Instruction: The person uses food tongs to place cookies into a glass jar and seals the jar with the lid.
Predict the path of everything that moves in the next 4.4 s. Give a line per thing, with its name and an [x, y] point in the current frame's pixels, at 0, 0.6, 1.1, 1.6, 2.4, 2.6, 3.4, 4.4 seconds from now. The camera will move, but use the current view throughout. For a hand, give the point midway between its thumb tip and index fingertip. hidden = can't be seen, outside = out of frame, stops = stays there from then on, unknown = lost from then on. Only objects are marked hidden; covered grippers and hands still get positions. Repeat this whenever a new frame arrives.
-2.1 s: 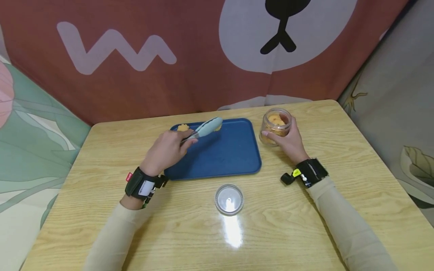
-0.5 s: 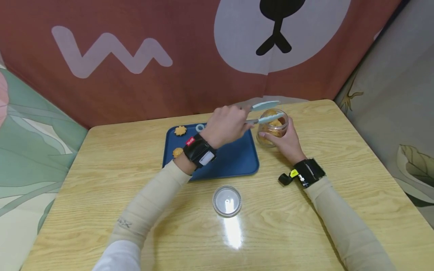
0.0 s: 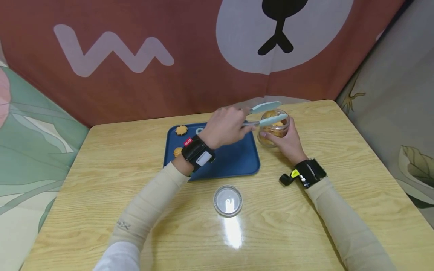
metal tongs with light blue tips: [245, 119] [248, 122] [217, 136] [172, 143] [161, 143] [161, 140] [177, 131] [220, 119]
left hand: [253, 122] [256, 123] [227, 135] [183, 141] [168, 142] [165, 142] [185, 131] [229, 119]

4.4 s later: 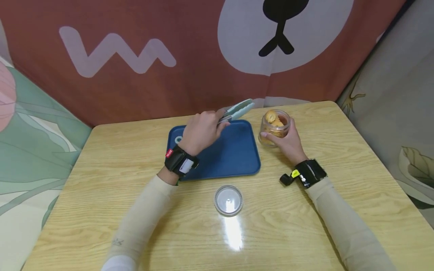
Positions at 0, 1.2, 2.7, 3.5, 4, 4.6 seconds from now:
metal tongs with light blue tips: [221, 120] [251, 123] [226, 126] [164, 156] [158, 164] [159, 164]
left hand: [230, 120] [259, 123] [235, 125] [171, 157] [165, 168] [166, 168]

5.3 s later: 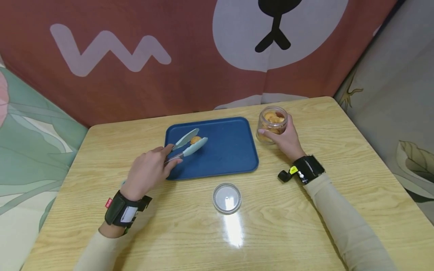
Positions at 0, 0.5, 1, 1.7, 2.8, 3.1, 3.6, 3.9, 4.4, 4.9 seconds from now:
metal tongs with light blue tips: [170, 155] [192, 140] [214, 131] [240, 122] [250, 119] [249, 119] [225, 114] [192, 122] [147, 151] [148, 156]
round swirled golden cookie: [195, 141] [219, 128] [243, 119] [268, 113] hidden hidden hidden hidden hidden hidden
left hand: [179, 155] [202, 142] [224, 131] [250, 123] [258, 118] [257, 118] [236, 110] [199, 118] [152, 149] [152, 154]

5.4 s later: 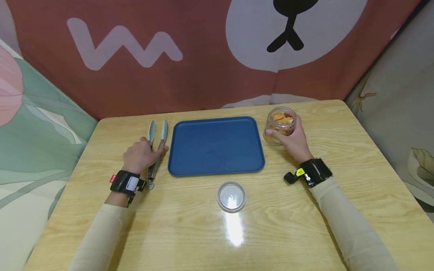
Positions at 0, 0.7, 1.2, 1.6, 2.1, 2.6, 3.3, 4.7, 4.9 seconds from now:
clear glass cookie jar: [280, 126] [280, 126] [280, 126] [279, 126] [280, 126] [280, 127] [257, 136] [237, 198] [238, 178]
round white jar lid: [231, 196] [231, 196] [231, 196] [231, 197] [234, 197] [240, 141] [237, 130] [236, 174] [234, 155]
left hand: [158, 151] [224, 179] [242, 200] [241, 200] [244, 199] [246, 143] [240, 144] [248, 184] [247, 163]
right hand: [281, 122] [280, 122] [280, 122] [281, 122] [280, 122] [279, 123] [251, 132] [235, 182] [230, 169]

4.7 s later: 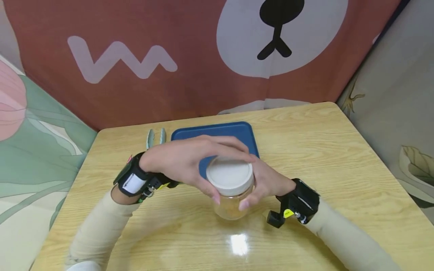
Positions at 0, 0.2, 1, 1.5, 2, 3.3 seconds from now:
clear glass cookie jar: [231, 197] [232, 179] [230, 198] [234, 169] [233, 178] [277, 141]
round white jar lid: [230, 174] [227, 157] [222, 177] [227, 156] [229, 164] [280, 132]
left hand: [240, 182] [239, 163] [233, 177] [242, 156] [245, 166] [174, 159]
right hand: [228, 182] [225, 170] [223, 185] [226, 166] [226, 172] [275, 136]

